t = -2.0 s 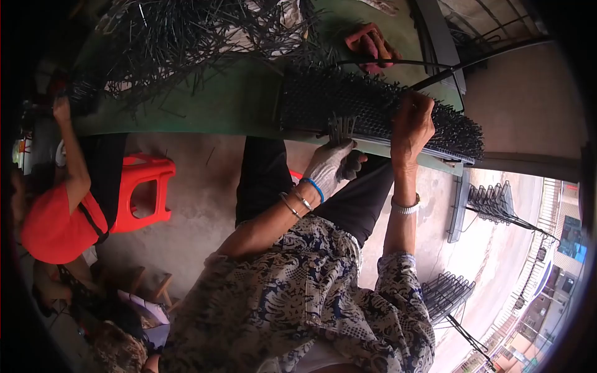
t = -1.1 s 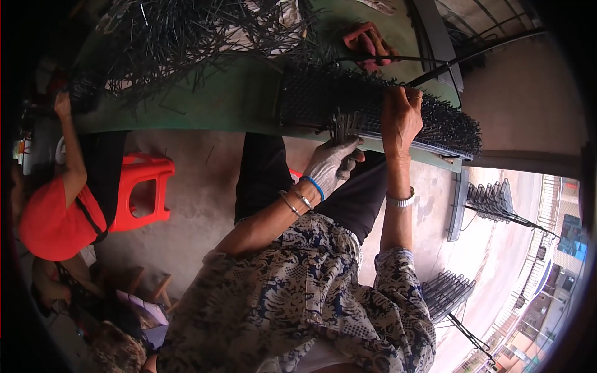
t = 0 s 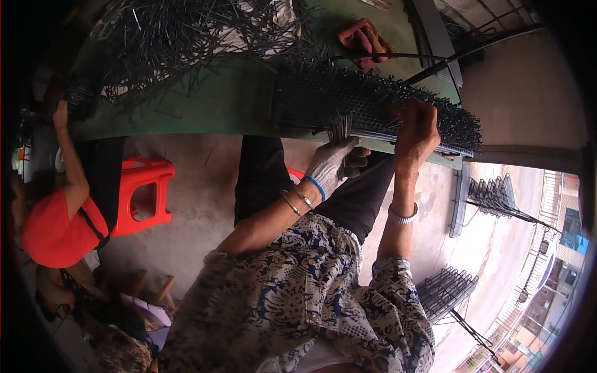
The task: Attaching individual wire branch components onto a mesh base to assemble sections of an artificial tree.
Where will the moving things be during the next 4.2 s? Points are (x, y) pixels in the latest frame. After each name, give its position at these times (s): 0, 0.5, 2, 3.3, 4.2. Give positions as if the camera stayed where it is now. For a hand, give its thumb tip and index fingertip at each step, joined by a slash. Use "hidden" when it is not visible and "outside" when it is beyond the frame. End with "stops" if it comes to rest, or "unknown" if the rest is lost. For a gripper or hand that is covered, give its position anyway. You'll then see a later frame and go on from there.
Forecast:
right hand: (409, 106)/(410, 105) (403, 100)/(403, 101) (403, 96)/(403, 96) (372, 125)/(371, 123) (380, 125)/(379, 130)

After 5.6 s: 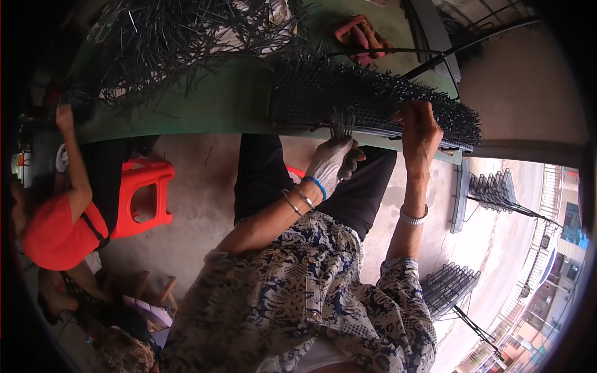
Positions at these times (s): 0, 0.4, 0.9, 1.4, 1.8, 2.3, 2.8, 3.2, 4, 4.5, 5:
bundle of dark wire branches: (341, 126) (342, 127) (342, 130) (341, 129) (345, 133) (342, 128) (341, 133) (338, 131) (346, 134) (352, 138) (340, 129)
single dark wire branch: hidden hidden hidden hidden (368, 138) (377, 139) (389, 132) (393, 122) hidden hidden hidden
left hand: (351, 139)/(356, 146) (352, 142)/(357, 147) (352, 141)/(358, 147) (353, 140)/(359, 146) (359, 145)/(365, 151) (356, 138)/(361, 145) (356, 142)/(361, 150) (351, 138)/(358, 147) (356, 144)/(363, 152) (360, 148)/(368, 156) (349, 139)/(355, 147)
right hand: (409, 108)/(407, 107) (408, 107)/(405, 106) (398, 101)/(397, 99) (378, 118)/(375, 114) (376, 131)/(370, 130) (394, 130)/(389, 128) (416, 115)/(412, 112) (407, 112)/(404, 107) (397, 108)/(398, 102) (378, 133)/(377, 127) (418, 123)/(418, 119)

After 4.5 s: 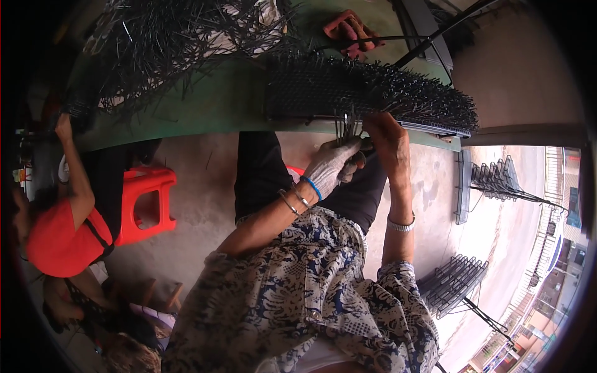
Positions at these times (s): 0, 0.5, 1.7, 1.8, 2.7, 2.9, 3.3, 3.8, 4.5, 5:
bundle of dark wire branches: (347, 130) (334, 122) (323, 116) (323, 116) (341, 122) (333, 116) (335, 113) stops
left hand: (356, 139)/(364, 146) (344, 131)/(351, 139) (333, 123)/(338, 129) (333, 124)/(337, 130) (347, 131)/(352, 137) (340, 125)/(345, 130) stops
right hand: (372, 123)/(370, 117) (411, 109)/(411, 106) (386, 76)/(387, 74) (383, 71)/(383, 69) (368, 99)/(365, 98) (390, 78)/(389, 78) (375, 71)/(376, 68) (361, 90)/(362, 88) (386, 72)/(386, 71) (370, 80)/(372, 79)

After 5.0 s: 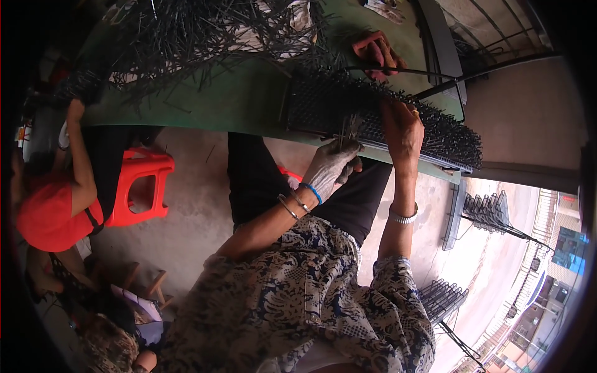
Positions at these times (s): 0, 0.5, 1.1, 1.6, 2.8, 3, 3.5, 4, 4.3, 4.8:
right hand: (391, 107)/(393, 106) (409, 114)/(407, 113) (407, 106)/(406, 103) (396, 107)/(398, 103) (413, 114)/(413, 112) (414, 113)/(414, 112) (403, 115)/(403, 113) (397, 111)/(398, 106) (395, 116)/(396, 107) (376, 133)/(373, 126)

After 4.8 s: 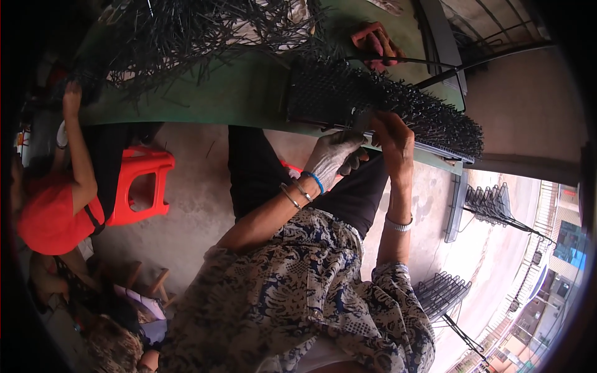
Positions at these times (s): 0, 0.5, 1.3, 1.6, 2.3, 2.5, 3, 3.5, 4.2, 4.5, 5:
bundle of dark wire branches: (359, 124) (359, 129) (354, 124) (354, 125) (358, 129) (357, 128) (357, 131) (355, 130) (359, 138) (360, 138) (370, 146)
single dark wire branch: hidden (371, 136) (381, 136) (397, 125) (394, 117) (392, 118) hidden hidden hidden hidden hidden
left hand: (359, 135)/(362, 141) (361, 140)/(365, 144) (355, 136)/(357, 143) (355, 137)/(357, 146) (360, 142)/(363, 149) (359, 143)/(361, 150) (358, 143)/(361, 150) (359, 143)/(361, 152) (362, 148)/(365, 157) (363, 149)/(367, 158) (368, 158)/(368, 166)
right hand: (376, 122)/(373, 116) (382, 121)/(378, 122) (411, 128)/(406, 126) (418, 119)/(416, 116) (405, 107)/(402, 105) (405, 108)/(402, 105) (400, 108)/(398, 106) (397, 117)/(397, 109) (422, 130)/(420, 128) (422, 127)/(420, 122) (408, 122)/(410, 117)

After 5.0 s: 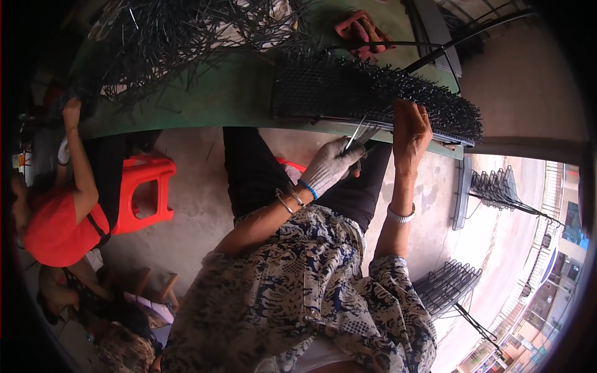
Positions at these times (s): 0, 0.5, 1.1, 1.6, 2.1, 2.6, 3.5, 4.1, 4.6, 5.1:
bundle of dark wire branches: (362, 135) (365, 147) (365, 147) (351, 132) (349, 129) (346, 118) (333, 111) (328, 107) (315, 111) (321, 107)
single dark wire branch: hidden hidden (384, 127) (392, 117) (397, 110) hidden hidden hidden hidden hidden
left hand: (361, 148)/(362, 156) (367, 159)/(367, 155) (362, 156)/(362, 164) (351, 143)/(355, 152) (351, 139)/(355, 149) (344, 130)/(350, 137) (338, 122)/(346, 128) (331, 113)/(339, 118) (318, 120)/(327, 127) (324, 119)/(331, 124)
right hand: (399, 107)/(400, 102) (392, 111)/(395, 108) (410, 121)/(407, 120) (409, 117)/(404, 115) (390, 117)/(389, 117) (369, 114)/(369, 118) (371, 67)/(372, 67) (347, 109)/(343, 106) (372, 62)/(372, 60) (353, 80)/(353, 76)

